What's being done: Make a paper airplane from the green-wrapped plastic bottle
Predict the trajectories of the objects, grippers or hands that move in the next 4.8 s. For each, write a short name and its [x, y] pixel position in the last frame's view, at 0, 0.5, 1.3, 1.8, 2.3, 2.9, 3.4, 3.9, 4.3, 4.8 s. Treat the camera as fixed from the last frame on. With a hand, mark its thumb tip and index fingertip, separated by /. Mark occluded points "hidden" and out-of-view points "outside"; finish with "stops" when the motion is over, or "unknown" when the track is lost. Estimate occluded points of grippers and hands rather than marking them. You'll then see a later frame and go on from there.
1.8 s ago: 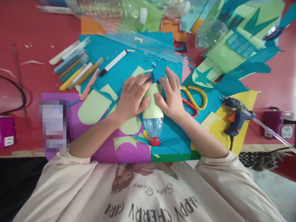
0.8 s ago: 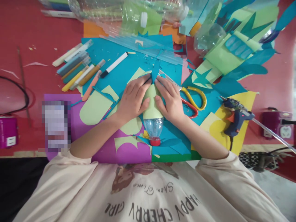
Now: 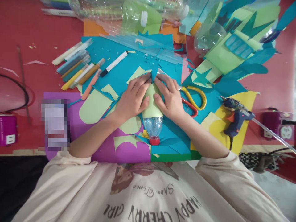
left hand: [150, 98]/[155, 81] [152, 99]/[156, 80] [151, 97]/[153, 80] [147, 90]/[149, 72] [145, 92]/[149, 73] [146, 94]/[149, 85] [145, 94]/[145, 86] [146, 94]/[149, 86] [145, 94]/[150, 85] [145, 94]/[150, 84]
right hand: [154, 95]/[148, 78] [154, 95]/[149, 76] [155, 95]/[154, 75] [151, 97]/[153, 74] [152, 97]/[158, 73] [152, 98]/[149, 80] [152, 97]/[147, 75] [152, 98]/[147, 86] [153, 95]/[158, 73] [162, 88]/[156, 82]

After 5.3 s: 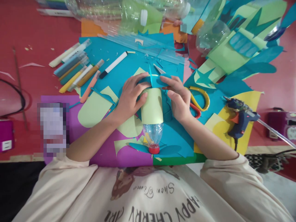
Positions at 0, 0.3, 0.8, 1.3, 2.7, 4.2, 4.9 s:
left hand: [148, 96]/[152, 86] [148, 96]/[152, 87] [148, 97]/[152, 86] [139, 85]/[138, 77] [142, 87]/[146, 84] stops
right hand: [167, 93]/[158, 80] [168, 94]/[158, 81] [165, 93]/[159, 77] [155, 100]/[152, 79] [154, 98]/[155, 79] [153, 101]/[153, 81] [153, 101]/[154, 81]

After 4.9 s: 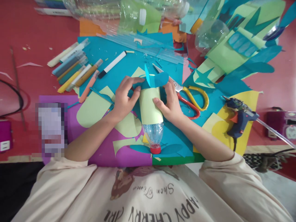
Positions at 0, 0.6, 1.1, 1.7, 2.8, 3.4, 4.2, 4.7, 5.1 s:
left hand: [140, 87]/[144, 83] [139, 88]/[145, 83] [139, 99]/[136, 74] [140, 100]/[144, 81] [144, 98]/[152, 89] [147, 98]/[151, 85] [145, 97]/[144, 77] [134, 84]/[138, 72] [145, 94]/[139, 70]
right hand: [152, 101]/[153, 81] [154, 101]/[154, 81] [154, 102]/[155, 80] [153, 101]/[151, 82] [152, 101]/[149, 83] [152, 101]/[150, 83] [152, 103]/[166, 71] [153, 102]/[163, 71] [156, 97]/[170, 69]

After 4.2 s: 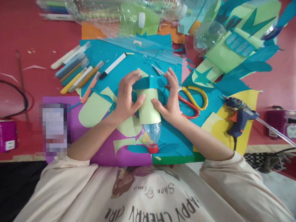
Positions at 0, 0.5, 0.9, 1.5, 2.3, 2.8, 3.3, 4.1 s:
green-wrapped plastic bottle with teal tail and propeller: [149, 112] [149, 111] [149, 110] [149, 110] [150, 75] [136, 71] stops
light green paper wing with teal edge strip: [95, 110] [95, 110] [95, 110] [95, 110] [97, 112] [101, 110] [133, 118] [145, 126]
left hand: [144, 97]/[144, 78] [133, 85]/[138, 73] [145, 94]/[138, 70] [145, 93]/[141, 72] [105, 100]/[112, 95] [97, 96]/[97, 93] [132, 101]/[134, 100] [145, 116]/[149, 115]
right hand: [152, 102]/[164, 71] [152, 102]/[162, 72] [155, 97]/[168, 70] [147, 131]/[156, 104] [162, 93]/[163, 73] [154, 73]/[150, 57] [145, 114]/[140, 110] [149, 121]/[158, 121]

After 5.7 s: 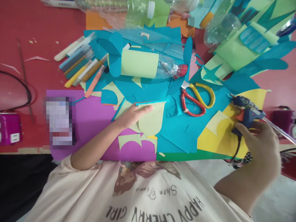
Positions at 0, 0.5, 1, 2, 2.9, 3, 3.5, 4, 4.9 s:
light green paper wing with teal edge strip: [151, 118] [152, 116] [152, 112] stops
dark blue hot glue gun: [249, 112] [273, 125] [179, 120] [174, 119] [177, 117] [177, 118] [179, 117] [182, 115] [188, 112]
left hand: [153, 107]/[152, 115] [155, 107]/[159, 105] [155, 106]/[160, 95] [151, 109]/[159, 95] [153, 107]/[161, 97] stops
right hand: [232, 125]/[248, 127] [245, 125]/[256, 125] [168, 132]/[167, 132] [161, 127]/[167, 133] [164, 125]/[168, 131] [165, 125]/[168, 131] [167, 124]/[170, 129] [170, 123]/[173, 128] [174, 120]/[177, 126]

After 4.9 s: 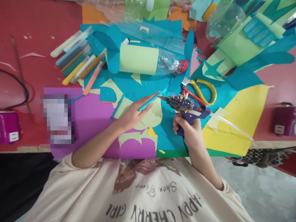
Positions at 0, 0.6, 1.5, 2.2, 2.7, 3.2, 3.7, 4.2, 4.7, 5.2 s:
green-wrapped plastic bottle with teal tail and propeller: [143, 60] [143, 60] [143, 60] [143, 60] [143, 60] [143, 60] [143, 59] [159, 77] [158, 82] [157, 83]
light green paper wing with teal edge strip: [151, 110] [151, 110] [152, 110] [151, 111] [149, 109] [147, 109] [143, 109] [149, 115] stops
dark blue hot glue gun: [189, 109] [192, 108] [196, 107] [198, 106] [266, 113] [254, 113] stops
left hand: [155, 105]/[163, 93] [155, 106]/[163, 94] [155, 107]/[163, 93] [154, 106]/[162, 96] [149, 98]/[149, 102] [151, 97]/[148, 98] [146, 94]/[142, 97] [152, 102]/[148, 106] [153, 101]/[150, 105] [152, 100]/[150, 104]
right hand: [174, 117]/[177, 123] [176, 116]/[181, 122] [180, 115]/[183, 121] [182, 114]/[184, 119] [254, 121]/[248, 120] [276, 99]/[275, 102] [160, 78]/[155, 44] [174, 93]/[171, 69] [173, 97]/[170, 79] [173, 96]/[168, 78]

